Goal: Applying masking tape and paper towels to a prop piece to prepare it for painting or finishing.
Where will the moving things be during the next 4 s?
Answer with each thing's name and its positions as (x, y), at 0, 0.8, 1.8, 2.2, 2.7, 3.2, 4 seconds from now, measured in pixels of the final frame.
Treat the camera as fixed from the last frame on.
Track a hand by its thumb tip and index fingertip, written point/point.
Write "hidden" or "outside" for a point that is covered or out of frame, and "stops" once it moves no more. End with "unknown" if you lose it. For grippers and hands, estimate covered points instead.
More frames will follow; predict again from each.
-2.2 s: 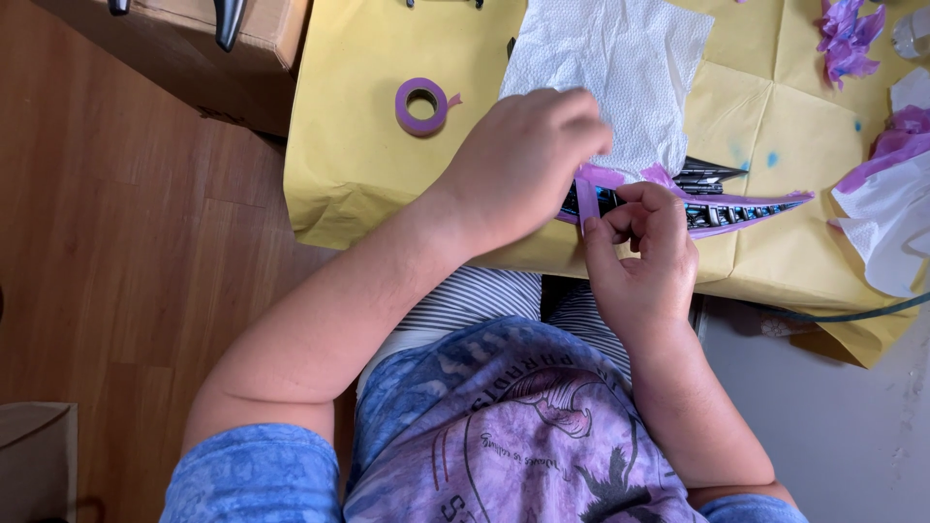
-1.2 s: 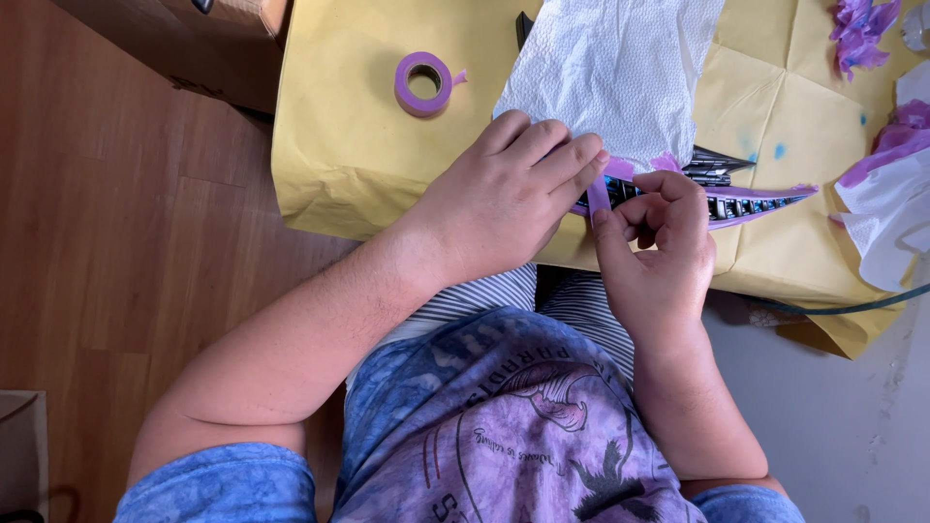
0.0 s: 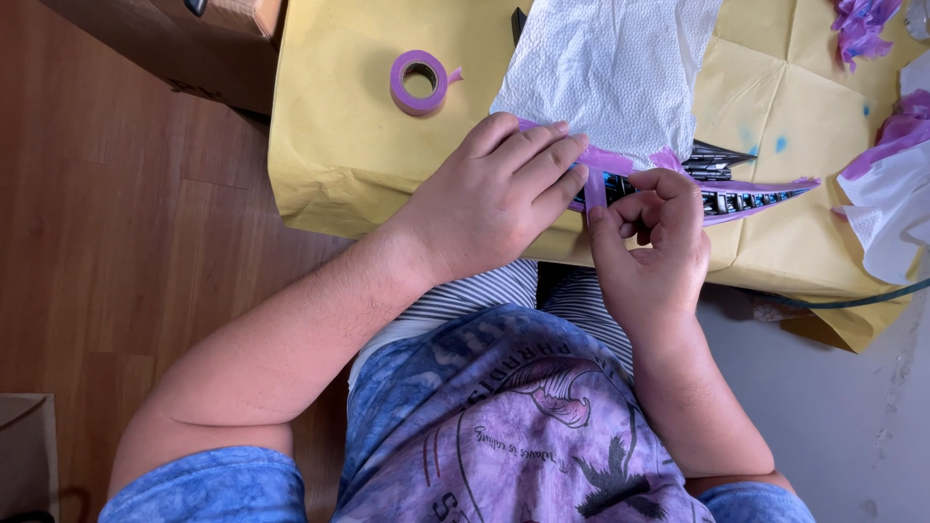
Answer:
black and blue wing prop piece edged with purple tape: (666, 196) (663, 194) (662, 193) (661, 191) (663, 192) (677, 188) (690, 188)
square white paper towel: (607, 73) (607, 73) (607, 73) (607, 73) (607, 73) (607, 73) (655, 26)
left hand: (569, 188)/(577, 171) (575, 190)/(574, 191) (571, 187)/(568, 191) (569, 185)/(567, 192) (571, 185)/(566, 192) (578, 232)/(612, 186) (643, 210)/(614, 129)
right hand: (600, 214)/(636, 187) (605, 211)/(640, 186) (606, 211)/(638, 185) (607, 211)/(637, 185) (604, 208)/(632, 184) (603, 204)/(629, 178) (669, 208)/(702, 194)

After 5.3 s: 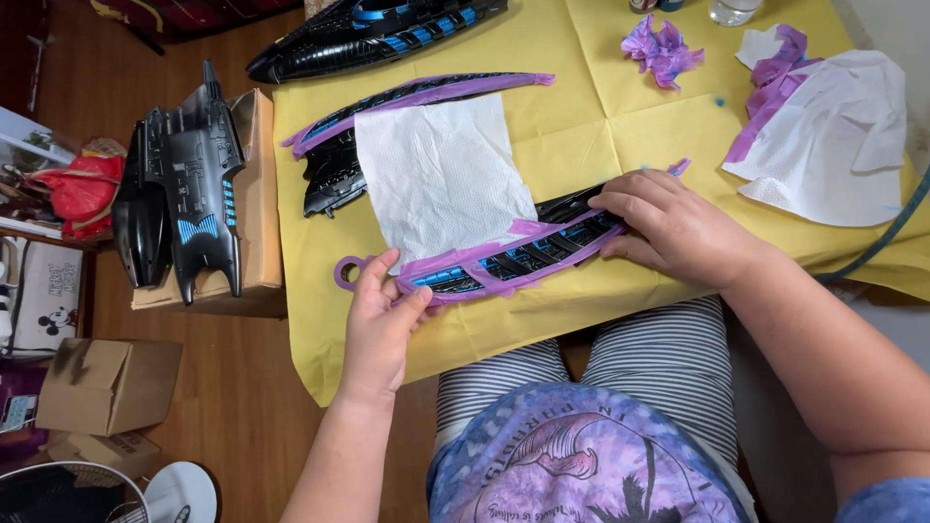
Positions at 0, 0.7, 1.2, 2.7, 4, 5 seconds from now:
black and blue wing prop piece edged with purple tape: (541, 247) (618, 238) (634, 215) (662, 214) (598, 147) (598, 147)
square white paper towel: (440, 177) (492, 228) (574, 266) (504, 225) (550, 225) (493, 191)
left hand: (425, 291)/(394, 252) (527, 329)/(551, 306) (558, 319)/(556, 286) (499, 293)/(503, 284) (478, 297)/(502, 269) (536, 231)/(527, 196)
right hand: (596, 253)/(595, 200) (611, 280)/(593, 275) (635, 263)/(621, 269) (641, 275)/(657, 230) (659, 285)/(667, 233) (751, 239)/(779, 208)

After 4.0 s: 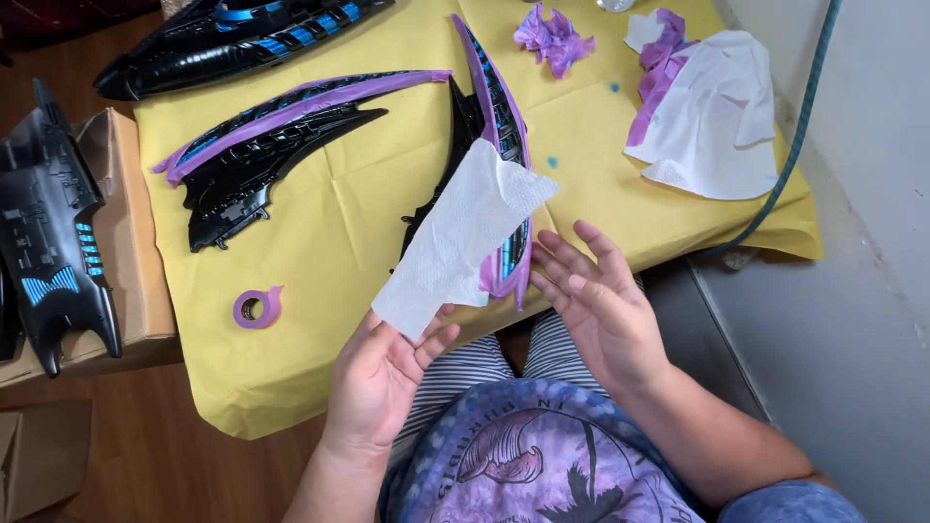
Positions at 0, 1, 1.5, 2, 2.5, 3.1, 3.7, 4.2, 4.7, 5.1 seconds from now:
square white paper towel: (458, 235) (394, 205) (384, 209) (374, 215) (375, 211) (374, 216) (400, 173) stops
wrinkled paper towel with purple tape edge: (708, 116) (708, 116) (705, 87) (721, 76) (693, 103) (731, 96) (715, 124) (740, 123) (793, 99) outside
crumpled purple tape wad with white paper scrap: (658, 41) (658, 41) (658, 41) (658, 41) (658, 41) (656, 51) (680, 40) (687, 33) (646, 40) (650, 39)
left hand: (395, 319)/(417, 285) (448, 240)/(435, 204) (476, 190)/(468, 176) (475, 190)/(467, 190) (476, 192)/(472, 181) (507, 195)/(502, 181) (647, 92)/(655, 84) (639, 71)/(629, 85) (594, 65)/(600, 77) (578, 73)/(593, 68)
right hand: (573, 282)/(576, 228) (653, 225)/(672, 194) (743, 131)/(736, 121) (824, 63)/(817, 58) (677, 170)/(691, 101) (745, 63)/(740, 61) (705, 91)/(698, 90) (800, 60)/(792, 68) (922, 36)/(913, 40) outside

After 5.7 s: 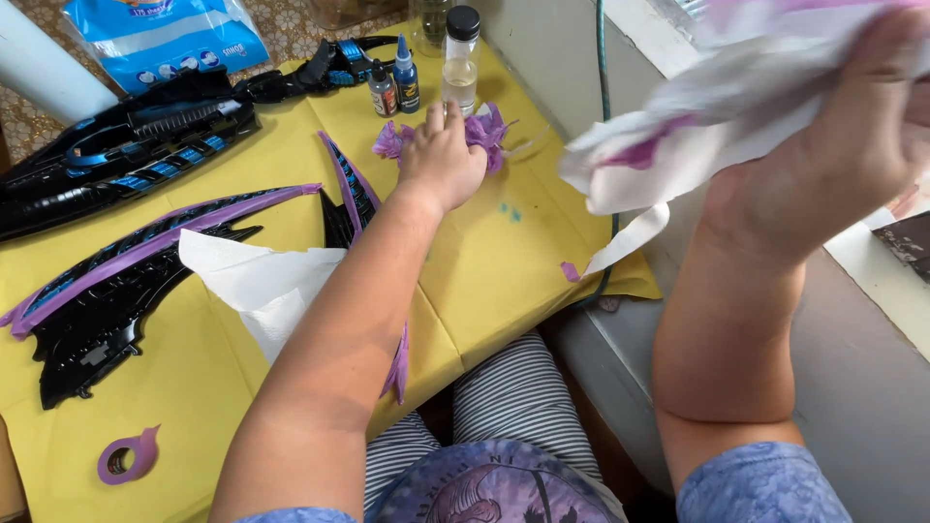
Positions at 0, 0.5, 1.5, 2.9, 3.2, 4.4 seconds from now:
wrinkled paper towel with purple tape edge: (712, 116) (531, 183) (391, 150) (312, 187) (394, 189) (359, 250)
crumpled purple tape wad with white paper scrap: (484, 134) (437, 154) stops
torn white paper towel strip: (628, 241) (581, 220) (536, 200) (472, 184) stops
left hand: (474, 147)/(451, 100) (449, 127)/(456, 112) (341, 84)/(315, 117) (350, 238)/(348, 244) (380, 314)/(364, 250) (341, 290)/(301, 280)
right hand: (923, 21)/outside (554, 148)/(548, 150) (595, 237)/(593, 242) (403, 204)/(350, 209) (416, 188)/(413, 186) (398, 273)/(404, 247)

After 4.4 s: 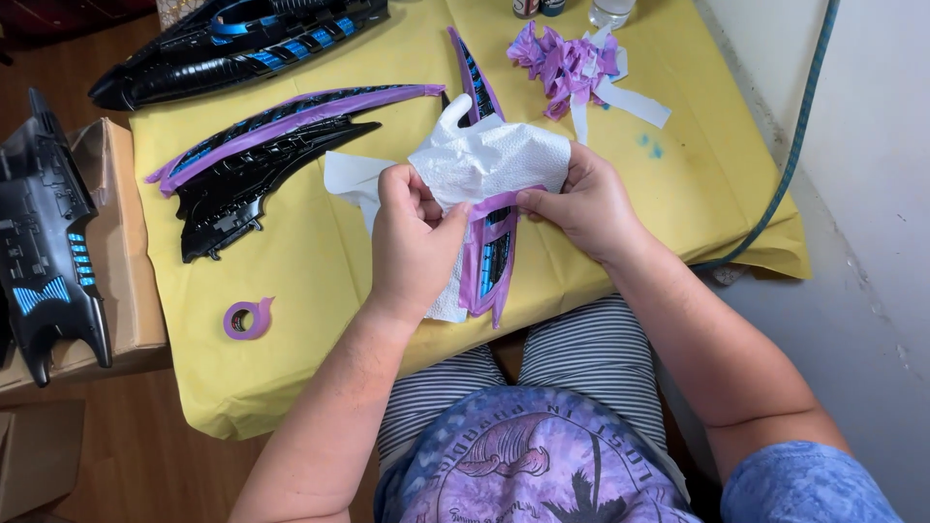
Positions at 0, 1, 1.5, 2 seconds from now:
wrinkled paper towel with purple tape edge: (487, 163) (480, 172) (463, 163) (473, 164)
left hand: (463, 202)/(428, 184) (461, 227)/(424, 196) (464, 220)/(458, 232) (476, 270)/(496, 215)
right hand: (518, 196)/(530, 169) (527, 206)/(548, 135) (494, 223)/(476, 203) (524, 253)/(519, 205)

